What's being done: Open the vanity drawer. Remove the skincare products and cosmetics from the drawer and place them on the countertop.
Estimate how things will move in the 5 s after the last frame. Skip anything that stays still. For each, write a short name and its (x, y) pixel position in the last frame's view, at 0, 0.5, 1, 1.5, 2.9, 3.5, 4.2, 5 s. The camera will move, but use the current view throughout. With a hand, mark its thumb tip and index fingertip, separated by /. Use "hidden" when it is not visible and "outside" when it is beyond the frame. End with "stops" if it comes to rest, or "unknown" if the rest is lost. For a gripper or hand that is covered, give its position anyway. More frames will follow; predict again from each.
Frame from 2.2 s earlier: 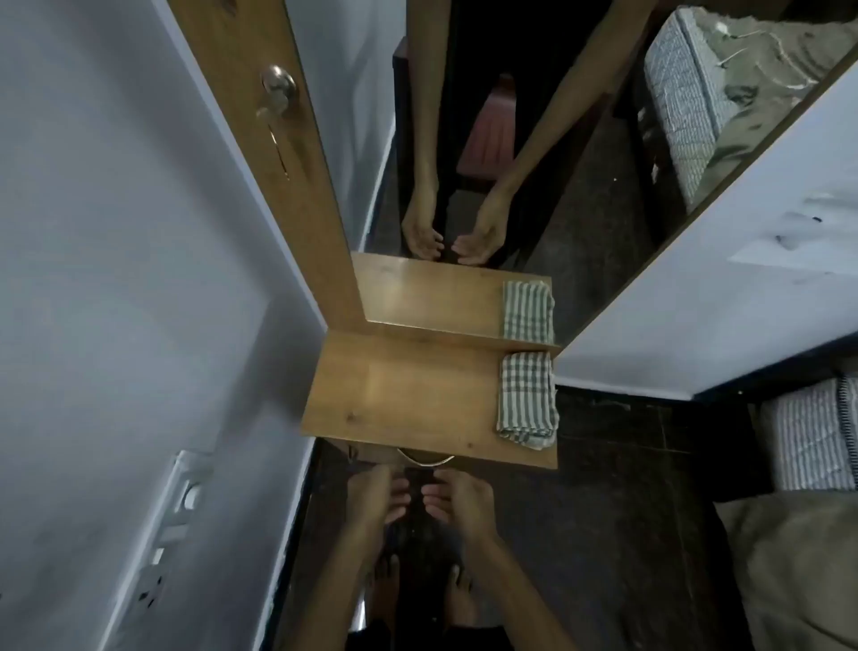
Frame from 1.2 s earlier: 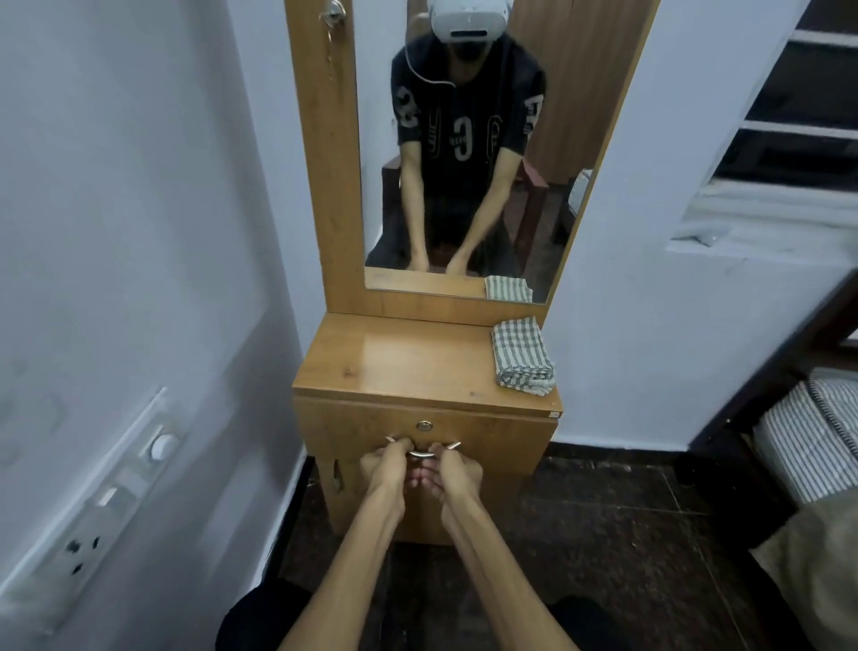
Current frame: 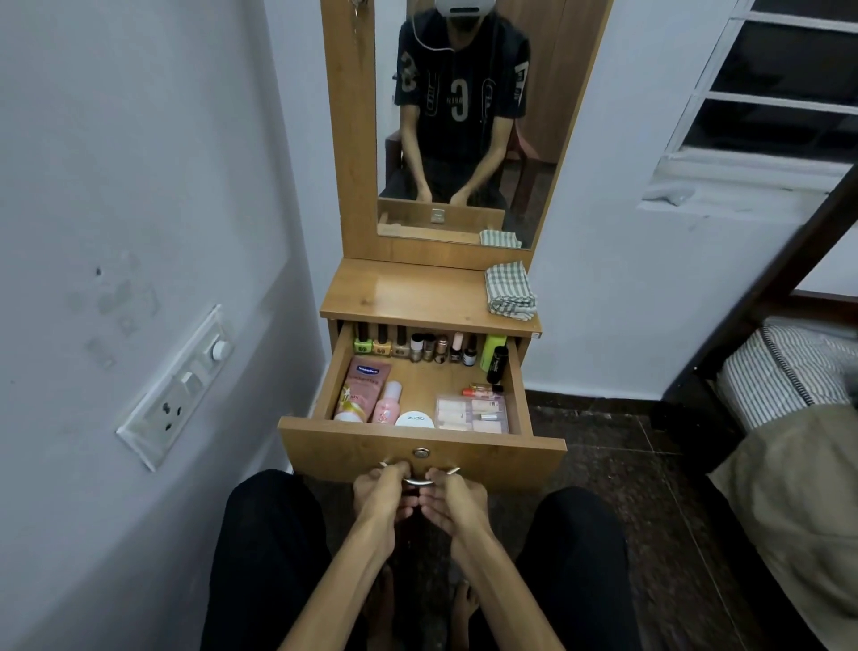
wooden vanity drawer: (421, 413) (422, 423) (420, 428) (425, 434) stops
pink Vaseline tube: (361, 389) (361, 389) (361, 389) (361, 389) (369, 320) (359, 210) (357, 214) (358, 218)
left hand: (405, 469)/(407, 474) (403, 487)/(401, 496) (401, 495)/(407, 507) (382, 385)/(373, 393) (378, 374)/(359, 349) (378, 245)/(346, 227) (379, 248)/(344, 231) (376, 377)/(382, 375)
right hand: (431, 476)/(424, 478) (430, 496)/(422, 499) (429, 498)/(421, 510) (439, 390)/(428, 396) (377, 310)/(382, 323) (368, 217)/(373, 210) (367, 222)/(375, 219) (391, 383)/(408, 381)

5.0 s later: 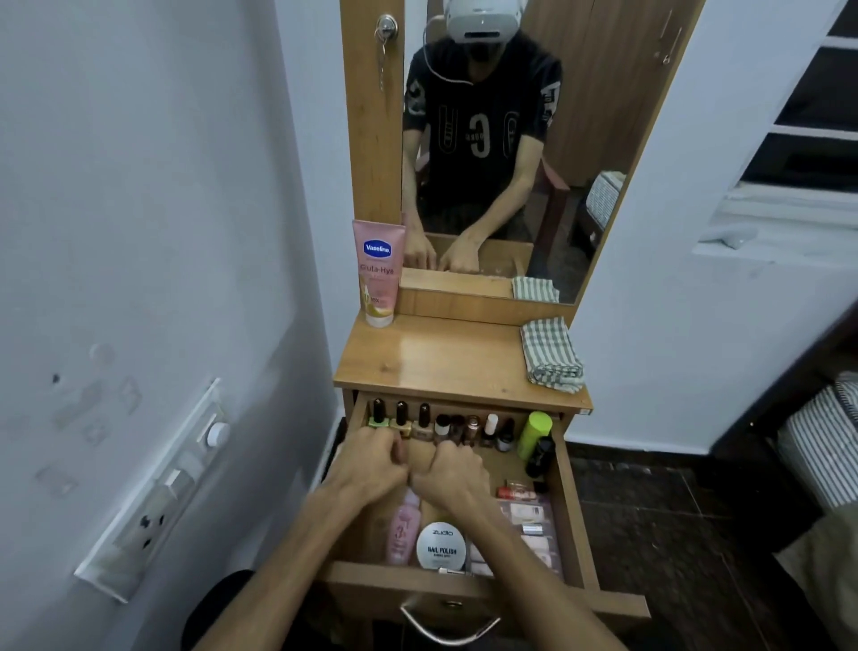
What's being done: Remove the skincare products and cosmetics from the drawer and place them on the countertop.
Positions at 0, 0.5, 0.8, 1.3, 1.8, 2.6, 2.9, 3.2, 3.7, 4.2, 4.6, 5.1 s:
small pink bottle with white cap: (404, 529) (400, 503) (421, 365) (414, 290) stops
round white jar: (441, 548) (441, 548) (441, 548) (441, 548) (441, 548) (441, 548) (441, 548) (442, 535) (436, 500) (397, 345) (378, 336) (375, 337)
left hand: (397, 464)/(404, 461) (392, 439)/(399, 437) (393, 371)/(393, 371) (404, 344)/(393, 311) (376, 323)/(371, 317) (394, 395)/(396, 397) (424, 491)/(425, 485) (439, 552)/(432, 529) (420, 486)/(426, 476) (399, 373)/(393, 331) (388, 355)/(376, 324) (385, 356)/(364, 327)
right hand: (415, 471)/(433, 463) (407, 449)/(415, 469) (430, 336)/(439, 327) (413, 271)/(417, 265) (405, 274)/(415, 265) (441, 404)/(434, 409) (457, 499)/(449, 495) (454, 544)/(449, 517) (442, 483)/(438, 475) (408, 339)/(412, 339) (392, 340)/(392, 335) (421, 352)/(408, 345)

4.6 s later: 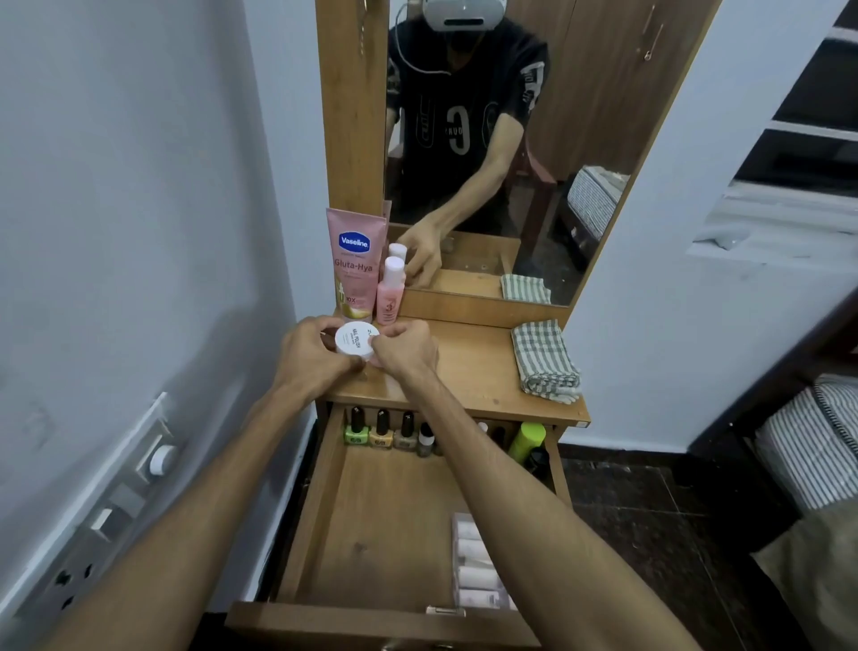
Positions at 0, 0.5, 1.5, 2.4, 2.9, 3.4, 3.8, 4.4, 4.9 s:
slim black bottle: (536, 462) (536, 462) (535, 463) (450, 357) (416, 305) stops
clear plastic box of false nails: (483, 566) (483, 566) (483, 566) (483, 566) (483, 566) (483, 566) (483, 566) (499, 559) (500, 553)
left hand: (368, 361)/(353, 327) (364, 364)/(340, 331) (543, 466)/(536, 452) (451, 355)/(437, 340) (373, 342)/(350, 328) (370, 348)/(344, 332) (403, 410)/(402, 410) (480, 539)/(463, 520) (462, 514)/(466, 500)
right hand: (372, 344)/(371, 338) (405, 359)/(390, 352) (559, 468)/(553, 457) (440, 365)/(443, 376) (410, 314)/(412, 320) (414, 324)/(419, 311) (469, 382)/(460, 381) (504, 512)/(504, 501) (503, 517)/(502, 509)

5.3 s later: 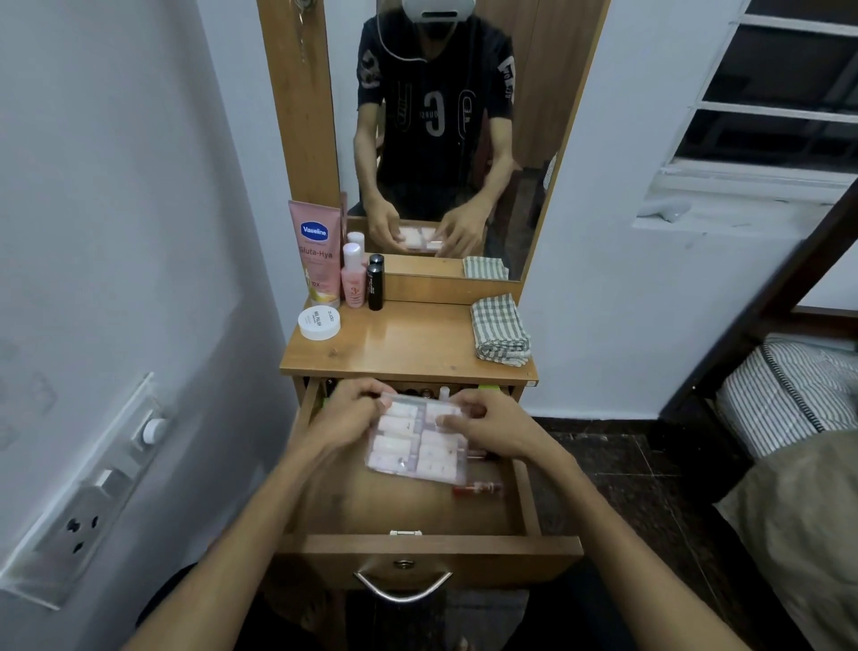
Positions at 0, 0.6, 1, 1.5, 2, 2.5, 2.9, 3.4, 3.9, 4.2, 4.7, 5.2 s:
clear plastic box of false nails: (418, 439) (385, 329) (383, 329) stops
lip balm with red cap: (476, 489) (476, 489) (476, 489) (476, 489) (463, 494) (480, 463) (484, 457) (439, 373) (326, 311) (325, 316) (328, 321) (330, 323)
slim brown lip gloss tube: (476, 454) (476, 454) (476, 454) (476, 454) hidden hidden hidden (393, 395) (304, 328) (314, 333) stops
left hand: (379, 403)/(395, 403) (367, 345)/(362, 315) (361, 360)/(357, 326) (356, 362)/(358, 351) (457, 486)/(455, 472) (468, 436)/(476, 420) (469, 452)/(474, 448) (398, 384)/(397, 378) (307, 320)/(309, 316) (316, 328)/(319, 318) (317, 336)/(317, 309) (371, 391)/(368, 390)
right hand: (443, 418)/(443, 413) (412, 321)/(417, 316) (411, 316)/(417, 316) (424, 335)/(419, 334) (461, 484)/(468, 466) (476, 457)/(479, 447) (478, 467)/(490, 461) (436, 378)/(446, 364) (323, 315)/(332, 305) (319, 322)/(332, 310) (323, 328)/(334, 307) (425, 375)/(423, 377)

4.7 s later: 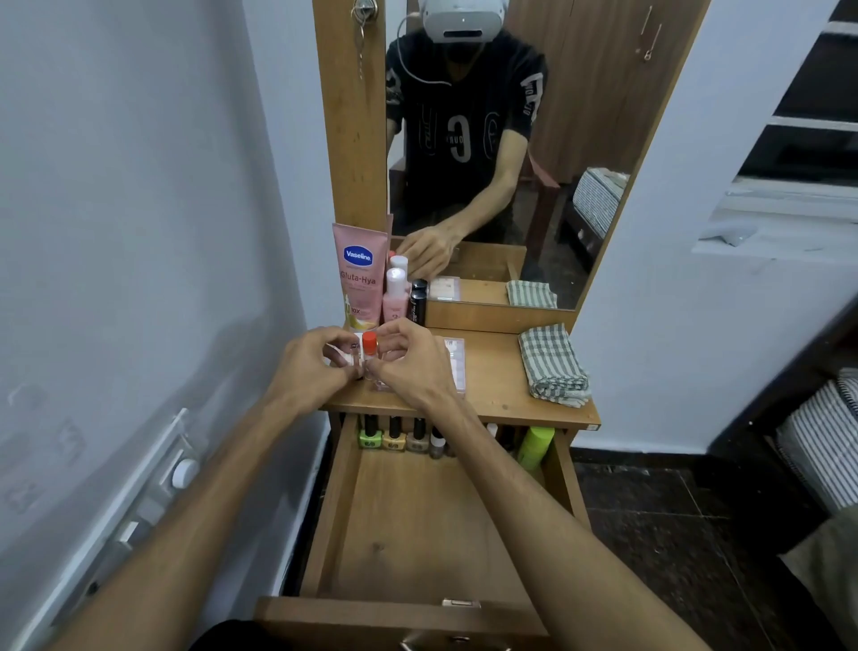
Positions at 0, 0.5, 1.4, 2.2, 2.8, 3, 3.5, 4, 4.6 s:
neon green bottle: (534, 447) (534, 447) (542, 449) (503, 350) (438, 309) (441, 311) (454, 304) stops
left hand: (357, 369)/(358, 339) (420, 435)/(418, 437) (482, 593)/(488, 592) (487, 605)/(494, 606) (422, 455)/(424, 462) (423, 460)/(424, 464) (420, 460)/(421, 460) (434, 467)/(435, 434) (446, 471)/(447, 444)
right hand: (366, 361)/(376, 338) (478, 418)/(476, 421) (529, 431)/(542, 446) (495, 328)/(501, 343) (431, 293)/(443, 303) (433, 292)/(445, 306) (464, 319)/(465, 327) (512, 460)/(513, 452) (510, 438)/(514, 450)

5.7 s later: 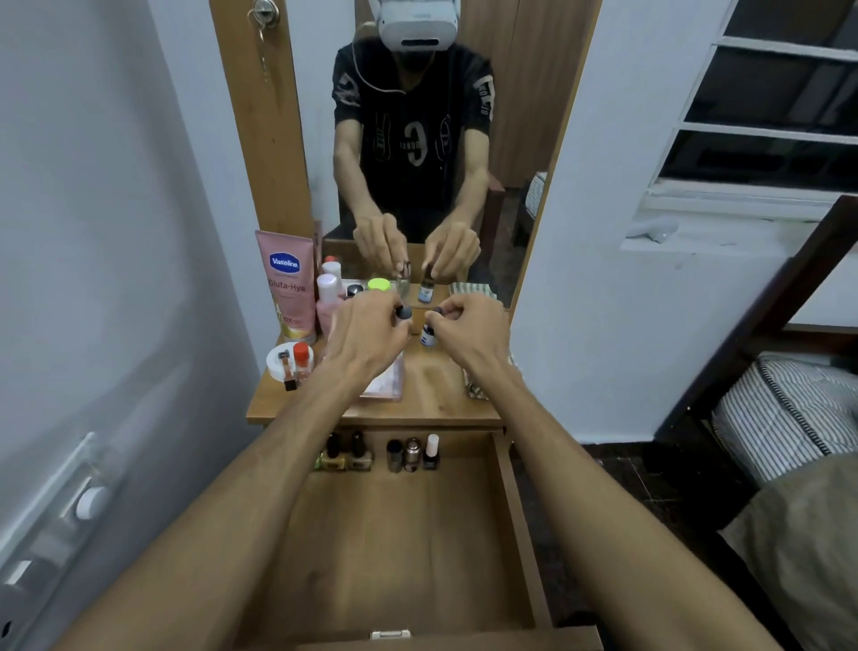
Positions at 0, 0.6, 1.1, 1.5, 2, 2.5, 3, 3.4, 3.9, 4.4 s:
small dark glitter vial: (395, 455) (395, 455) (395, 455) (395, 455) (395, 455) (395, 455) (407, 445) (429, 337) (428, 320) (428, 320)
dark nail polish with white cap: (432, 451) (432, 451) (432, 451) (432, 451) (432, 451) (436, 446) (449, 431) (450, 342) (442, 329) (443, 327)
left hand: (403, 318)/(401, 317) (403, 315)/(393, 313) (400, 311)/(395, 301) (400, 345)/(403, 339) (397, 456)/(394, 448) (406, 454)/(396, 440) (416, 449)/(403, 439) (435, 335)/(424, 327) (432, 316)/(424, 306) (434, 314)/(426, 298)
right hand: (432, 314)/(436, 325) (416, 313)/(424, 326) (419, 319)/(415, 315) (435, 338)/(426, 338) (442, 433)/(449, 440) (435, 434)/(439, 443) (451, 419)/(456, 430) (452, 332)/(452, 335) (446, 316)/(442, 321) (450, 317)/(449, 316)

